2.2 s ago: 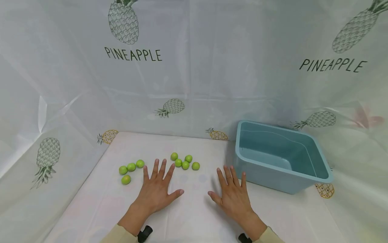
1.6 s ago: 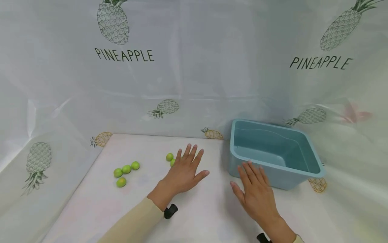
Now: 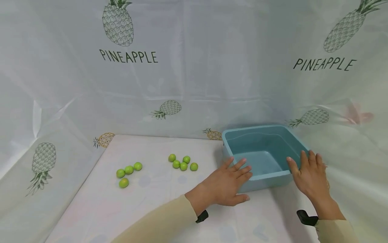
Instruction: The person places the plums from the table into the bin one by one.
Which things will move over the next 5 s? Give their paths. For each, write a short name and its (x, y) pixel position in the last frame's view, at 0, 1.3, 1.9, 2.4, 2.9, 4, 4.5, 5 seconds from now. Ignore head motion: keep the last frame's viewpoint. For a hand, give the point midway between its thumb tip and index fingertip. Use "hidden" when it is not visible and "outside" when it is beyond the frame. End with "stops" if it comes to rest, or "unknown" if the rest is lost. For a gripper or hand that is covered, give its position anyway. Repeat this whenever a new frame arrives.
blue plastic bin: (264, 156) (253, 161) (248, 161) (242, 165) (235, 167) (230, 168) stops
right hand: (302, 157) (272, 175) (273, 165) (266, 155) (258, 158) (253, 157) stops

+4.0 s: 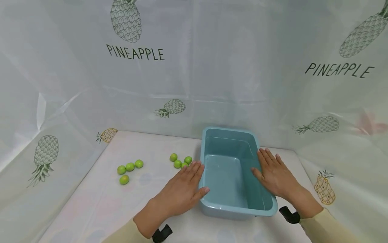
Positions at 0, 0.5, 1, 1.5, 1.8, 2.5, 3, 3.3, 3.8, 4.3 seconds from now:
green plum: (124, 180) (124, 180) (124, 180) (125, 180) (126, 179) (129, 173) (138, 156) (146, 149) (158, 147) (179, 142)
left hand: (206, 180) (180, 176) (127, 174) (120, 180) (120, 180) (126, 171) (133, 158) (141, 151) (154, 148) (176, 144)

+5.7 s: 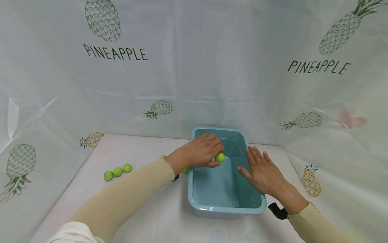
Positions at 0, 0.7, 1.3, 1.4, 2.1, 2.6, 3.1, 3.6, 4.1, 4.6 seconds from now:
green plum: (220, 157) (217, 162) (216, 166) (216, 166) (221, 159) stops
left hand: (220, 159) (219, 165) (217, 169) (217, 169) (218, 167) (216, 161) (176, 152) (139, 158) (106, 168) (103, 177)

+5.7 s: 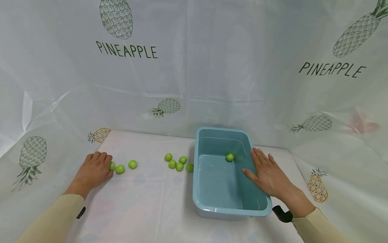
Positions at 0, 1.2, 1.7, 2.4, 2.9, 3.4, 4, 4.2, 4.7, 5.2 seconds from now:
green plum: (112, 166) (129, 147) (141, 140) (168, 136) (195, 139) (218, 150) (225, 161) (223, 163) (221, 164) (229, 166)
left hand: (106, 168) (124, 148) (138, 141) (166, 137) (195, 140) (217, 151) (225, 162) (223, 164) (223, 164) (220, 162)

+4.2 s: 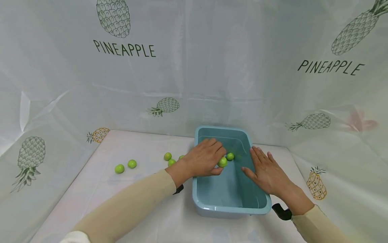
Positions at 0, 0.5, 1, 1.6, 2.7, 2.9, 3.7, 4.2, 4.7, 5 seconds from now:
green plum: (119, 169) (119, 169) (119, 169) (119, 169) (119, 169) (119, 169) (120, 168) (119, 168) (121, 166) (122, 161)
left hand: (223, 163) (222, 163) (219, 160) (197, 142) (127, 153) (119, 159) (116, 170) (117, 170) (117, 167) (116, 162)

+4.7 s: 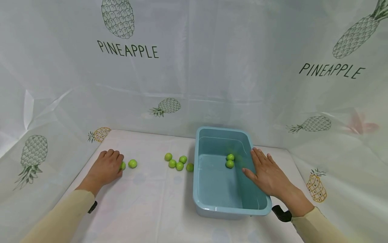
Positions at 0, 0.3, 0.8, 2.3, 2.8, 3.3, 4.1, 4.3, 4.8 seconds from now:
green plum: (122, 165) (123, 161) (125, 150) (175, 134) (201, 141) (215, 146) (224, 159) (225, 161) (223, 165)
left hand: (118, 166) (117, 161) (119, 152) (172, 135) (199, 142) (214, 147) (224, 158) (225, 160) (223, 166)

